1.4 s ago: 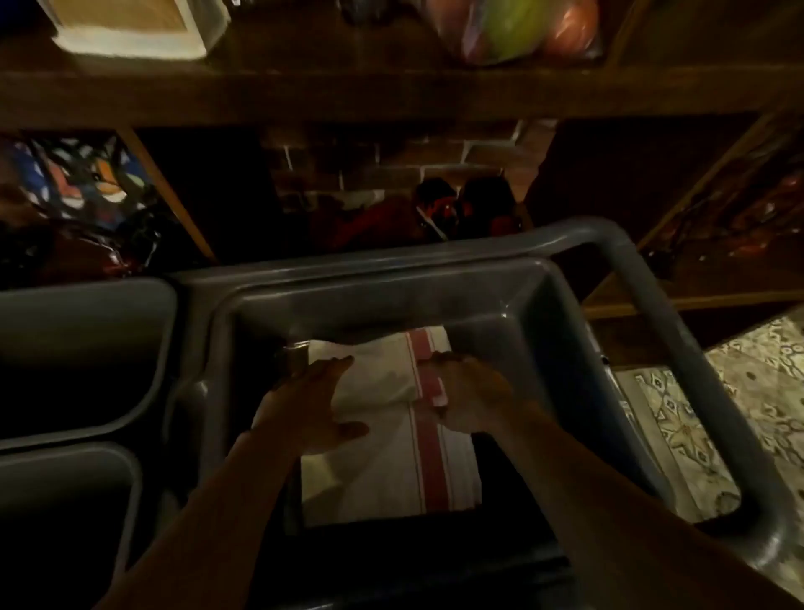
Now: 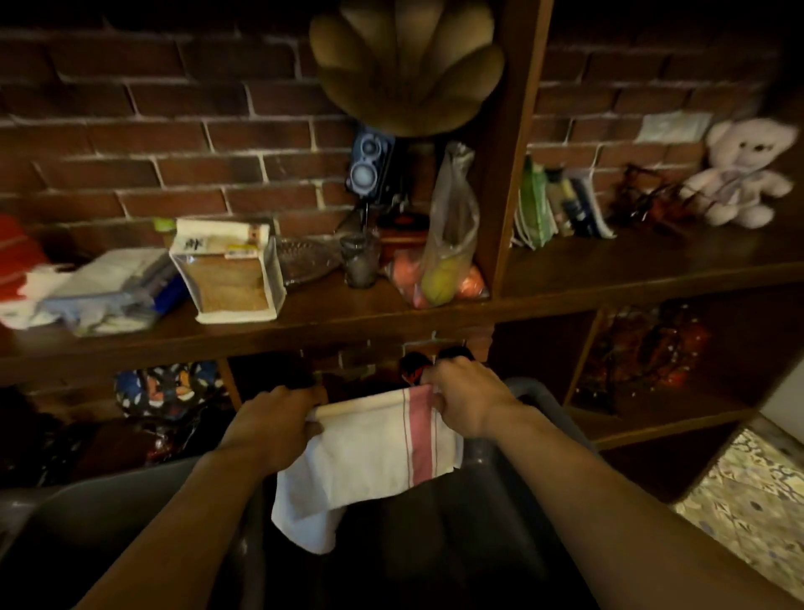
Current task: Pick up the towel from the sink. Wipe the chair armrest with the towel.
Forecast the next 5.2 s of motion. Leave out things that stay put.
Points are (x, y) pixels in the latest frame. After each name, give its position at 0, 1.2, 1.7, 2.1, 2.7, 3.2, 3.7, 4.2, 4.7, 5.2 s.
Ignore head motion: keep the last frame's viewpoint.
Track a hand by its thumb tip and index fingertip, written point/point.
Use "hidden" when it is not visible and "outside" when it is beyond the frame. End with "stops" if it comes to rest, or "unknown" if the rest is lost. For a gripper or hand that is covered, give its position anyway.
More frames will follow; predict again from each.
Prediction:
white towel with red stripe: (367, 453) (549, 454) outside outside outside outside outside outside outside outside
left hand: (324, 421)/(328, 396) (517, 382)/(520, 381) outside outside outside outside outside outside outside outside
right hand: (437, 397)/(427, 398) (689, 437)/(667, 418) outside outside outside outside outside outside outside outside

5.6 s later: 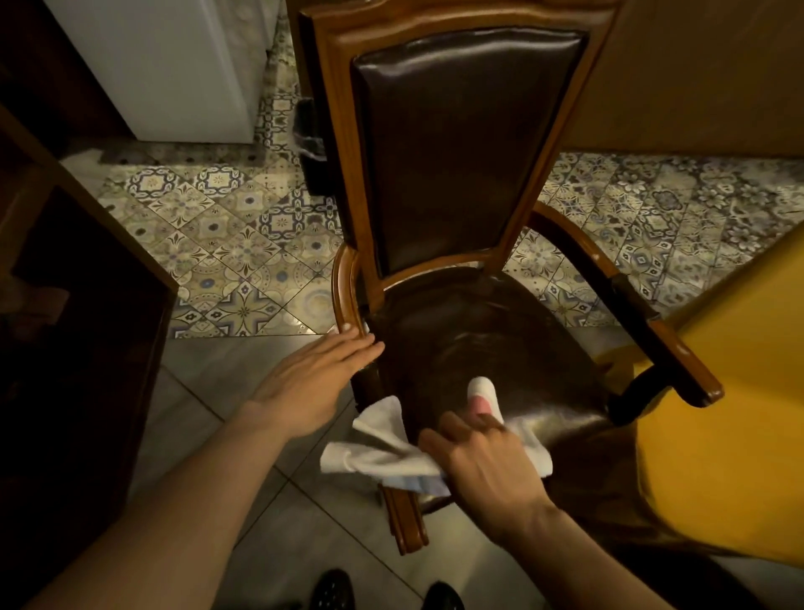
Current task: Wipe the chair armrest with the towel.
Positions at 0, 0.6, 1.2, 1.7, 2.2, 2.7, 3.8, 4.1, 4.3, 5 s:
white towel with red stripe: (427, 450) (395, 457) (408, 514) (412, 531) (394, 473) (392, 466) (387, 324) (341, 315) (344, 322) (341, 327)
left hand: (327, 377)/(383, 334) (381, 403)/(391, 365) (385, 405)/(391, 366) (381, 402)/(389, 365) (378, 399)/(388, 364) (368, 396)/(387, 364) (398, 408)/(383, 361) (416, 414)/(383, 382) (412, 404)/(381, 377) (409, 399)/(373, 370)
right hand: (424, 467)/(426, 453) (374, 518)/(362, 458) (405, 564)/(385, 506) (418, 575)/(396, 517) (387, 504)/(387, 454) (396, 516)/(372, 455) (402, 338)/(391, 308) (352, 342)/(321, 323) (361, 360)/(323, 335) (370, 350)/(323, 334)

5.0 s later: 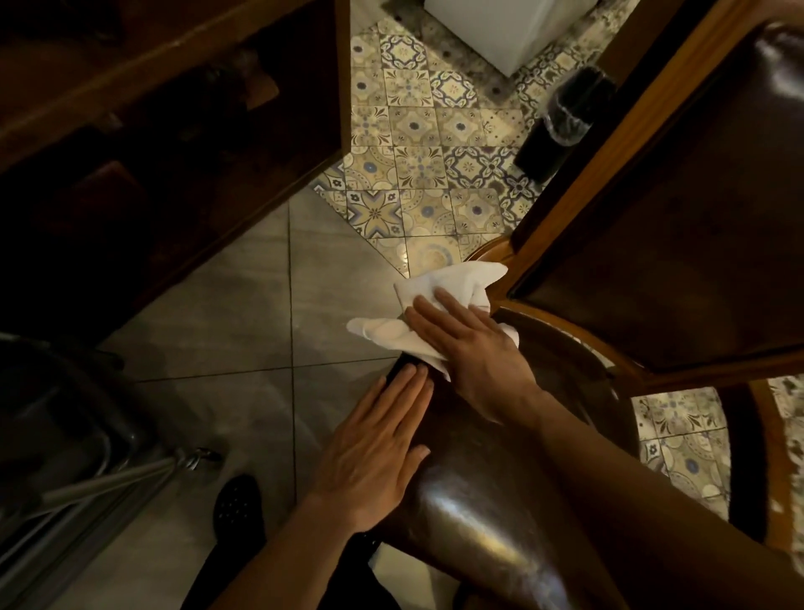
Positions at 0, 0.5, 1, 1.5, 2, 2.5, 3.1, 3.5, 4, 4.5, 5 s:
white towel with red stripe: (433, 312) (469, 264) (482, 247) (458, 298) (485, 364) (720, 296) hidden hidden outside outside outside
left hand: (428, 440)/(423, 379) (427, 441)/(425, 379) (432, 449)/(424, 385) (442, 310)/(473, 215) (431, 293)/(475, 277) (586, 180)/(669, 162) unknown
right hand: (438, 356)/(412, 303) (471, 296)/(444, 248) (479, 319)/(479, 228) (461, 304)/(465, 260) (514, 378)/(511, 344) outside unknown

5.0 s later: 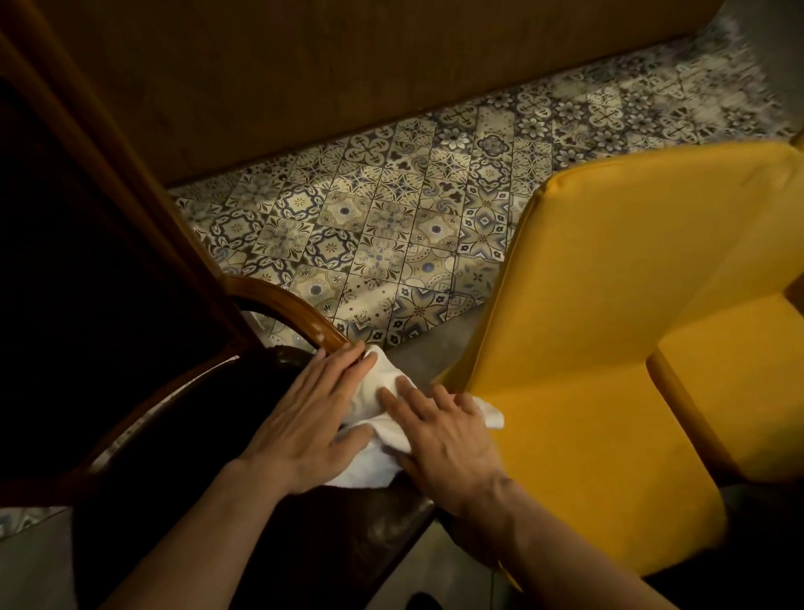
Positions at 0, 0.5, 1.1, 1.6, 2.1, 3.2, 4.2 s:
white towel with red stripe: (379, 418) (393, 423) (434, 448) (459, 487) (507, 510) (305, 343) (268, 314)
left hand: (375, 423)/(379, 348) (399, 383)/(383, 331) (410, 407)/(395, 353) (429, 430)/(403, 366) (415, 418)/(401, 367) (411, 421)/(394, 369) (406, 419)/(390, 369)
right hand: (388, 448)/(383, 384) (425, 446)/(402, 391) (453, 499)/(443, 427) (486, 524)/(473, 452) (542, 553)/(531, 493) (344, 350)/(288, 342) (311, 311)/(256, 308)

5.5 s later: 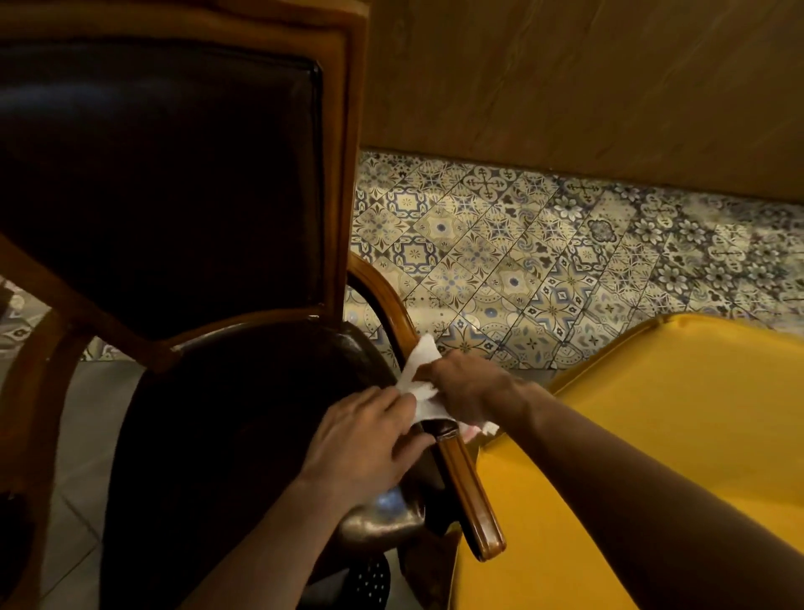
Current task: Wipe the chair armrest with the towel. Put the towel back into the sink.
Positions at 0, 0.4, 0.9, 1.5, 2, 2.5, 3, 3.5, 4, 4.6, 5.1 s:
white towel with red stripe: (427, 384) (445, 422) (478, 324) outside hidden hidden hidden hidden hidden hidden hidden
left hand: (436, 436)/(412, 428) (428, 428)/(427, 378) (448, 278)/(453, 237) unknown
right hand: (430, 393)/(414, 378) (441, 408)/(426, 387) (506, 318)/(497, 282) outside unknown

